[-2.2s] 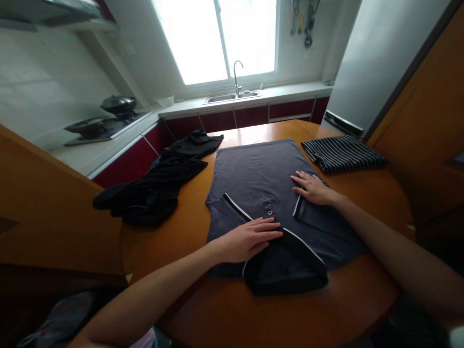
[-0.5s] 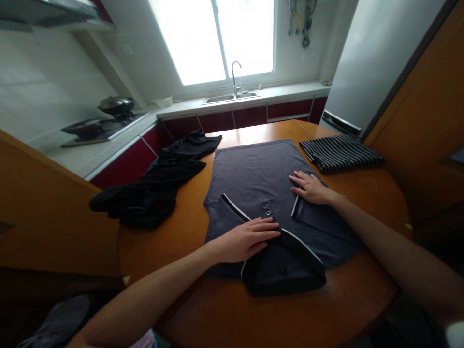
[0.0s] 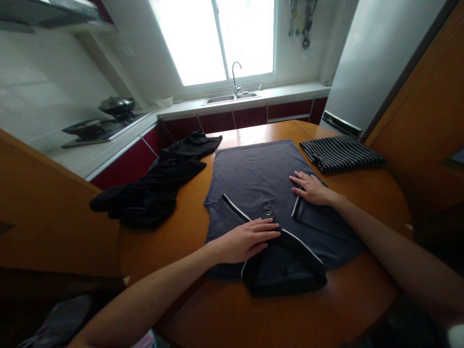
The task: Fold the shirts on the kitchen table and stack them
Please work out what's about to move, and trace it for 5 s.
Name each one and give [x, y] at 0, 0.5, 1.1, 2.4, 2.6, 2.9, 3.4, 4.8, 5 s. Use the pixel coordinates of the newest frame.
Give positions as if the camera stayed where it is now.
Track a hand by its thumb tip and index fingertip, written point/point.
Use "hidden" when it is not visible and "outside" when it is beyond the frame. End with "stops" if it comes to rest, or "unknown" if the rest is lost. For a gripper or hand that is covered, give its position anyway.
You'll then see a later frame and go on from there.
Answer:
gray polo shirt with black collar: [263, 201] [263, 201] [263, 201] [263, 201] [263, 201] [263, 201] [265, 196] [265, 190] [265, 190]
right hand: [292, 189]/[289, 178] [292, 189]/[289, 177] [292, 189]/[289, 178] [292, 189]/[290, 178] [292, 188]/[289, 176] [283, 210]/[284, 212] [302, 300]/[300, 278] [309, 260]/[295, 257] [307, 244]/[300, 244]

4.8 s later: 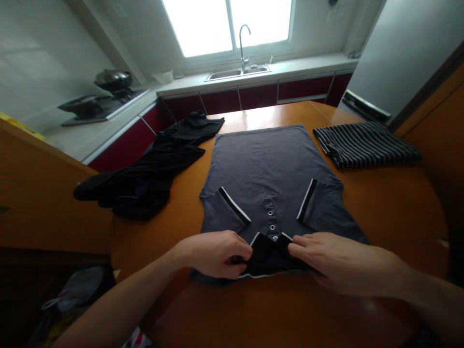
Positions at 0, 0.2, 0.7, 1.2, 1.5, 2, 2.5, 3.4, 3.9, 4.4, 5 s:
left hand: [240, 269]/[239, 275] [242, 259]/[237, 262] [246, 242]/[239, 245] [265, 263]/[282, 244] [272, 276]/[290, 246] [274, 276]/[290, 245] [274, 274]/[292, 247] [243, 303]/[260, 258] [216, 282]/[224, 243] [262, 256]/[283, 237] [271, 281]/[283, 234]
right hand: [314, 275]/[297, 268] [312, 255]/[305, 254] [308, 240]/[307, 240] [308, 240]/[312, 231] [304, 227]/[308, 221] [286, 273]/[273, 238] [332, 272]/[349, 243] [274, 280]/[266, 248] [272, 279]/[265, 248] [305, 221]/[297, 191] [287, 231]/[274, 211]

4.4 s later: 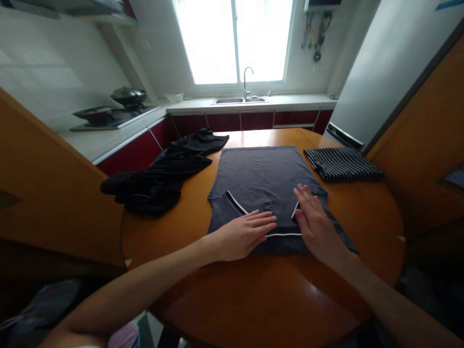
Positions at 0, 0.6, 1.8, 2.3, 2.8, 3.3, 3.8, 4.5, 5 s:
left hand: [265, 241]/[281, 227] [271, 266]/[281, 228] [272, 263]/[282, 230] [272, 260]/[285, 235] [272, 251]/[271, 256] [271, 244]/[273, 252] [271, 243]/[276, 241] [263, 250]/[286, 235] [214, 246]/[240, 238]
right hand: [298, 213]/[292, 190] [283, 227]/[273, 211] [285, 230]/[272, 216] [290, 232]/[273, 214] [290, 229]/[274, 216] [281, 227]/[273, 218] [293, 246]/[271, 225] [306, 238]/[282, 222] [350, 244]/[330, 229]

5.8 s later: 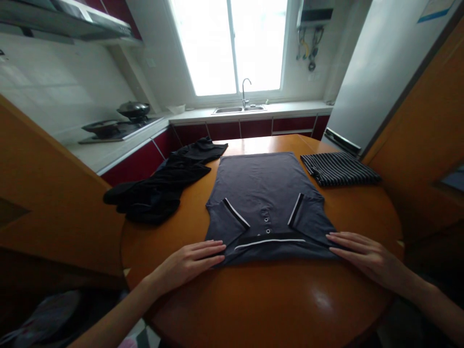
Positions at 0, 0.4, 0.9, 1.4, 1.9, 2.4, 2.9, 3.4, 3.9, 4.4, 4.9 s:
gray polo shirt with black collar: [264, 200] [264, 200] [266, 217] [265, 201] [262, 195] [262, 192] [262, 187] stops
left hand: [210, 265]/[227, 260] [205, 265]/[221, 257] [191, 273]/[211, 261] [220, 195]/[221, 204] [224, 186]/[222, 191] [222, 183]/[221, 187] [260, 195]/[261, 184] [231, 195]/[227, 186] [252, 218]/[255, 201] [250, 205]/[253, 198] [251, 208]/[252, 195]
right hand: [350, 256]/[330, 251] [356, 259]/[336, 251] [377, 272]/[354, 263] [313, 191]/[313, 196] [303, 180]/[304, 185] [302, 178]/[303, 182] [267, 189]/[265, 179] [292, 188]/[298, 180] [268, 206]/[269, 191] [288, 188]/[291, 178] [284, 188]/[288, 180]

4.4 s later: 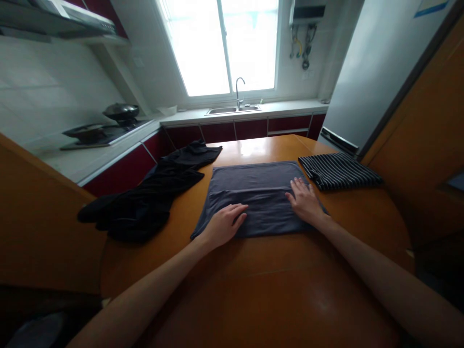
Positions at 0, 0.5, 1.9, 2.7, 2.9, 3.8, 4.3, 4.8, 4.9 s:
left hand: [246, 216]/[250, 206] [248, 218]/[249, 202] [245, 217]/[247, 200] [250, 225]/[252, 207] [250, 225]/[253, 207] unknown
right hand: [287, 193]/[290, 182] [283, 194]/[286, 185] [271, 206]/[268, 191] [285, 196]/[288, 187] [288, 195]/[292, 186] unknown

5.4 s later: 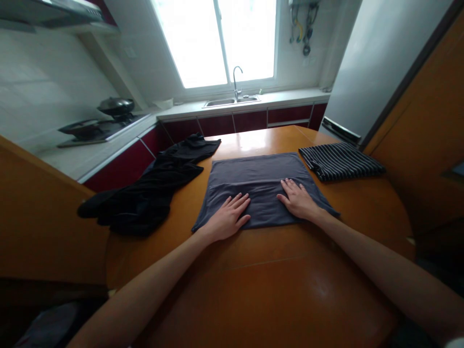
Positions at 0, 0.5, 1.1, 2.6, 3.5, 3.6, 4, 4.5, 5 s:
gray polo shirt with black collar: [259, 189] [259, 189] [259, 189] [259, 189] [259, 189] [259, 189] [259, 189] [260, 190] [260, 217]
right hand: [278, 194]/[281, 182] [293, 182]/[300, 173] [276, 199]/[275, 184] [263, 214]/[258, 196] [278, 204]/[278, 187] [285, 206]/[284, 189] [314, 218]/[307, 198] [327, 210]/[309, 206] [356, 214]/[345, 213]

